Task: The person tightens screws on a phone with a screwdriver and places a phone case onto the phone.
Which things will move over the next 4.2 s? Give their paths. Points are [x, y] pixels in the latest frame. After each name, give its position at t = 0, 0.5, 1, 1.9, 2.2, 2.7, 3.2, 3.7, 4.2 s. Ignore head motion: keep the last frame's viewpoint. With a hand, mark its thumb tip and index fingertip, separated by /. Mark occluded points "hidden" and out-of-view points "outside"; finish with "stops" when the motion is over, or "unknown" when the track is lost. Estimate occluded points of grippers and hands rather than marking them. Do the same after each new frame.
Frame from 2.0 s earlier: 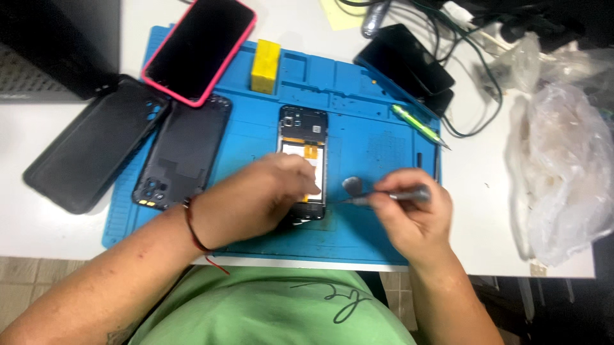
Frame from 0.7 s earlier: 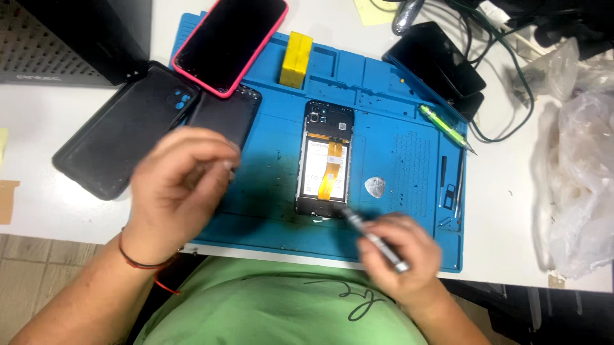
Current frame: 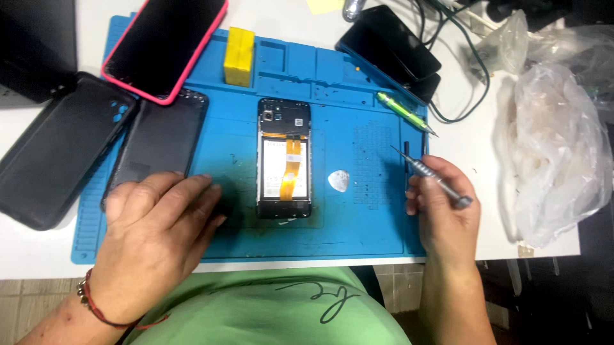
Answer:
silver precision screwdriver: [434, 178] [438, 181] [436, 180] [369, 224] [363, 226] [362, 228] [362, 227] [362, 228] [355, 227]
left hand: [220, 214]/[217, 191] [281, 217]/[282, 200] [274, 216]/[277, 198] [281, 225]/[296, 212] [280, 225]/[296, 212] [280, 227]/[297, 212] [280, 228]/[298, 212] [281, 225]/[297, 213] [282, 224]/[303, 214]
right hand: [426, 179]/[425, 161] [423, 175]/[417, 171] [419, 174]/[415, 170] [349, 230]/[350, 215] [343, 231]/[345, 214] [341, 230]/[344, 217] [342, 230]/[344, 216] [337, 229]/[341, 215] [330, 230]/[332, 213]

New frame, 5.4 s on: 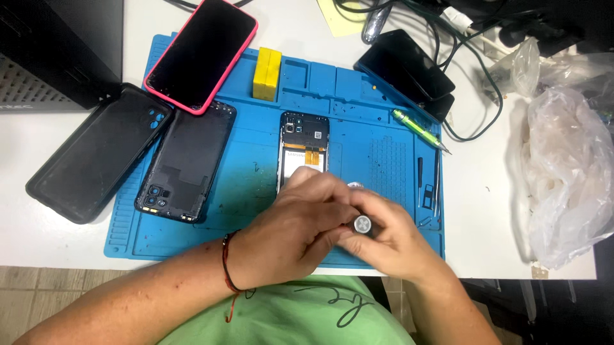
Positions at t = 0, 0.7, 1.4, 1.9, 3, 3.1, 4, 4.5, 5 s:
silver precision screwdriver: [361, 224] [357, 217] [456, 180] [435, 176] [429, 176] [429, 185] [345, 236] stops
left hand: [348, 230]/[349, 232] [345, 224]/[356, 227] [311, 239]/[324, 225] [282, 228]/[290, 215] [290, 228]/[283, 215] [288, 227]/[276, 218] [282, 239]/[294, 223] [284, 239]/[293, 223] [288, 238]/[297, 211]
right hand: [336, 235]/[335, 213] [333, 226]/[335, 213] [441, 178]/[440, 167] [416, 176]/[418, 165] [411, 177]/[415, 164] [411, 187]/[415, 173] [329, 244]/[335, 225] stops

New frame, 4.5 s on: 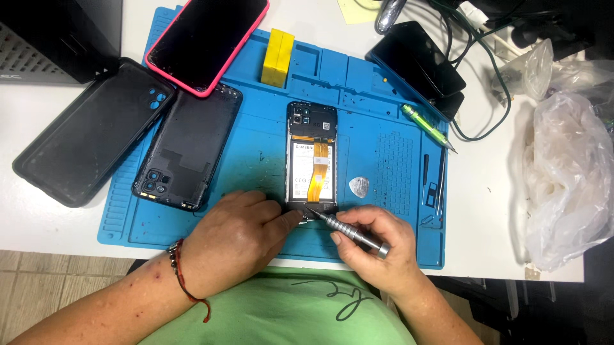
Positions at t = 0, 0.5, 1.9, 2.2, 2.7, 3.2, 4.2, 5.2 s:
silver precision screwdriver: [351, 232] [352, 229] [326, 195] [330, 203] [338, 201] [471, 187] [439, 208] [341, 221]
left hand: [289, 230]/[299, 214] [294, 229]/[305, 202] [309, 206]/[305, 203] [314, 211]/[325, 202] [301, 213]/[307, 205] [299, 219]/[309, 202] [294, 225]/[289, 214] [271, 236]/[291, 219]
right hand: [334, 237]/[342, 219] [337, 234]/[344, 217] [288, 197]/[327, 201] [314, 215]/[305, 189] [303, 214]/[330, 202] [464, 181]/[454, 169] [414, 205]/[418, 198] [319, 225]/[320, 210]

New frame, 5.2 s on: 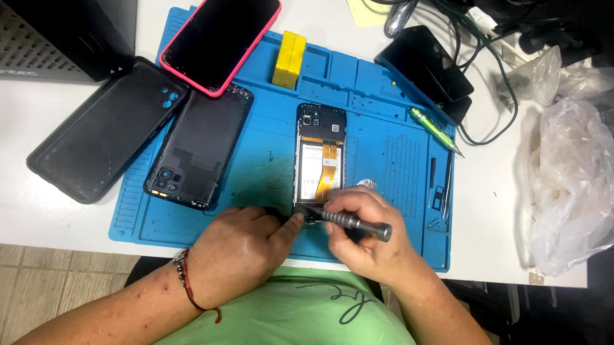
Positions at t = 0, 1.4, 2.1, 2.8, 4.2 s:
silver precision screwdriver: [350, 221] [315, 198] [339, 182] [448, 218] [443, 230]
left hand: [279, 235]/[299, 218] [320, 237]/[306, 206] [282, 196]/[313, 176] [280, 226]/[297, 204] [282, 227]/[299, 207]
right hand: [328, 225]/[330, 210] [304, 208]/[321, 205] [309, 201]/[321, 187] [427, 214]/[432, 205] [420, 225]/[423, 217]

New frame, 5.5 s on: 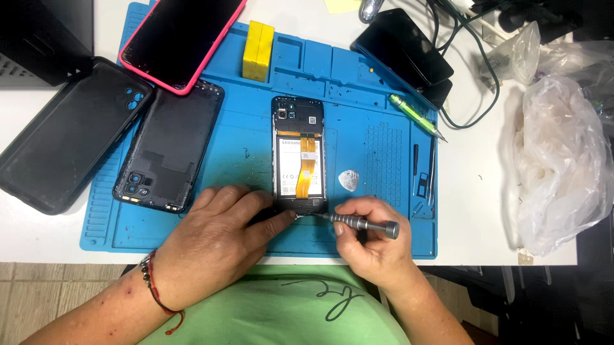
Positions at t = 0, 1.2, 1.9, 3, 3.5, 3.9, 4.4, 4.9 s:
silver precision screwdriver: [359, 222] [341, 235] [445, 194] [432, 210] [363, 225] [354, 230] stops
left hand: [266, 236]/[293, 214] [310, 219]/[341, 235] [294, 221]/[304, 204] [289, 223]/[292, 210] [291, 227]/[292, 212] [290, 226]/[292, 211] [290, 226]/[292, 212] [294, 228]/[306, 203]
right hand: [338, 223]/[341, 213] [316, 221]/[337, 225] [425, 192]/[423, 180] [412, 203]/[412, 199] [340, 228]/[349, 211] [335, 231]/[342, 214] [332, 233]/[339, 218] [331, 231]/[338, 218]

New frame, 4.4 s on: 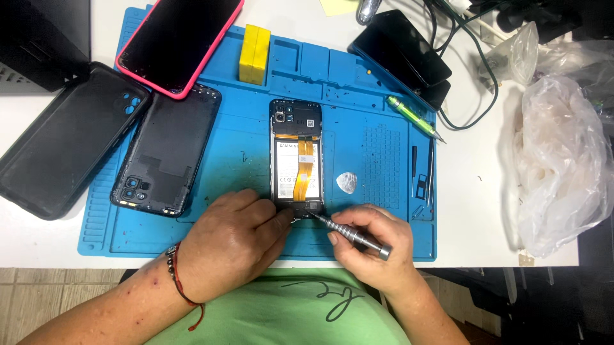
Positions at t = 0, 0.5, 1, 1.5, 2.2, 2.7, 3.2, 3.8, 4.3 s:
silver precision screwdriver: [351, 235] [350, 234] [354, 233] [354, 234] [318, 205] [333, 200] [409, 190] [441, 153] [430, 163]
left hand: [289, 229]/[290, 215] [293, 231]/[304, 205] [288, 231]/[303, 206] [289, 231]/[304, 204] [330, 226]/[317, 207] [337, 209]/[339, 209] [286, 226]/[307, 204] [286, 221]/[310, 200] [283, 221]/[295, 212]
right hand: [330, 236]/[338, 221] [329, 234]/[337, 221] [334, 231]/[340, 219] [330, 232]/[335, 219] [303, 209]/[322, 209] [320, 212]/[330, 210] [373, 197]/[385, 182] [422, 149]/[428, 138] [409, 159]/[411, 155]

